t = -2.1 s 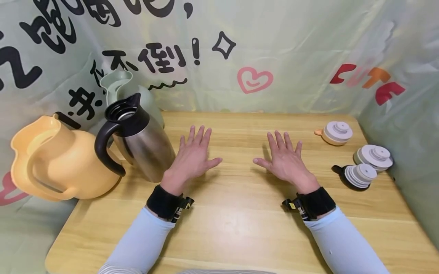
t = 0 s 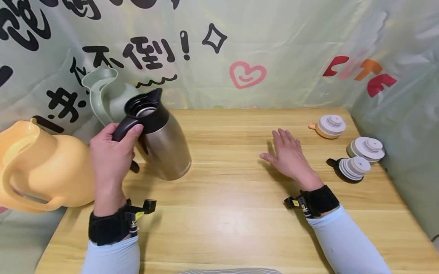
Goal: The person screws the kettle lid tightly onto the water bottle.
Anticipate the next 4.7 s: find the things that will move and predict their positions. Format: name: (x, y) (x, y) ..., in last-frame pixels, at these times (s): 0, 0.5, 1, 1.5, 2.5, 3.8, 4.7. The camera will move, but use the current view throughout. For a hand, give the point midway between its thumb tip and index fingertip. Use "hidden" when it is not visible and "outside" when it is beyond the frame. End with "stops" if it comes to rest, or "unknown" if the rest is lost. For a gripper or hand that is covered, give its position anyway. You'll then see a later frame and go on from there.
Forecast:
stainless steel thermos jug with black handle: (160, 139) (193, 131) (197, 130) (196, 131) (206, 130) (227, 134) (228, 134)
black and white thermos lid: (352, 169) (352, 169) (352, 169) (344, 163) (275, 148) (267, 69) (227, 86)
left hand: (137, 130) (177, 118) (180, 117) (181, 116) (191, 117) (218, 120) (219, 118)
right hand: (273, 142) (317, 140) (367, 153) (355, 165) (280, 152) (278, 63) (232, 86)

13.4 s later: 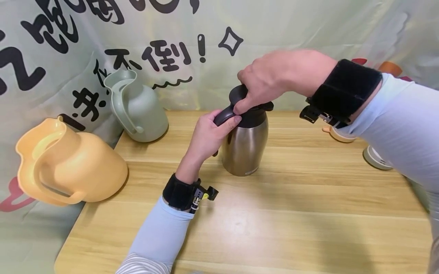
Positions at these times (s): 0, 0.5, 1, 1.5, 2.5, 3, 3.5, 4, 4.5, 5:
black and white thermos lid: (243, 95) (239, 92) (247, 98) (246, 103) (243, 109) (242, 104) (246, 105) (246, 104) stops
left hand: (240, 120) (241, 120) (241, 121) (239, 125) (237, 124) (241, 123) (242, 123) (241, 123) (247, 123) (249, 125)
right hand: (247, 100) (248, 95) (249, 94) (245, 110) (234, 114) (238, 104) (236, 112) (239, 106) (239, 99) (236, 102)

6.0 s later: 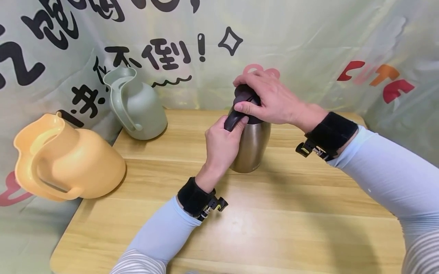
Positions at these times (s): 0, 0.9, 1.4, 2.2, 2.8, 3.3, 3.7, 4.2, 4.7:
stainless steel thermos jug with black handle: (250, 134) (257, 132) (260, 129) (272, 127) (308, 109) (317, 104) stops
black and white thermos lid: (247, 95) (261, 94) (268, 93) (285, 89) (332, 70) (344, 65) stops
left hand: (247, 123) (259, 144) (265, 154) (246, 169) (237, 177) (233, 178) stops
right hand: (238, 95) (264, 93) (270, 131) (298, 122) (338, 99) (350, 93) (350, 93) (349, 93) (356, 94)

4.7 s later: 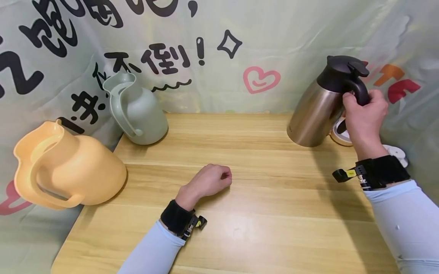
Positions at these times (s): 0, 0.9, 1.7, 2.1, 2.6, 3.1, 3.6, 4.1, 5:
pale green jug: (138, 110) (138, 110) (138, 110) (138, 110) (138, 111) (139, 111) (146, 115) (170, 122) (215, 133)
left hand: (233, 181) (231, 174) (195, 155) (146, 134) (123, 117) (129, 109) (136, 114) (159, 123) (199, 144)
right hand: (360, 95) (323, 111) (269, 160) stops

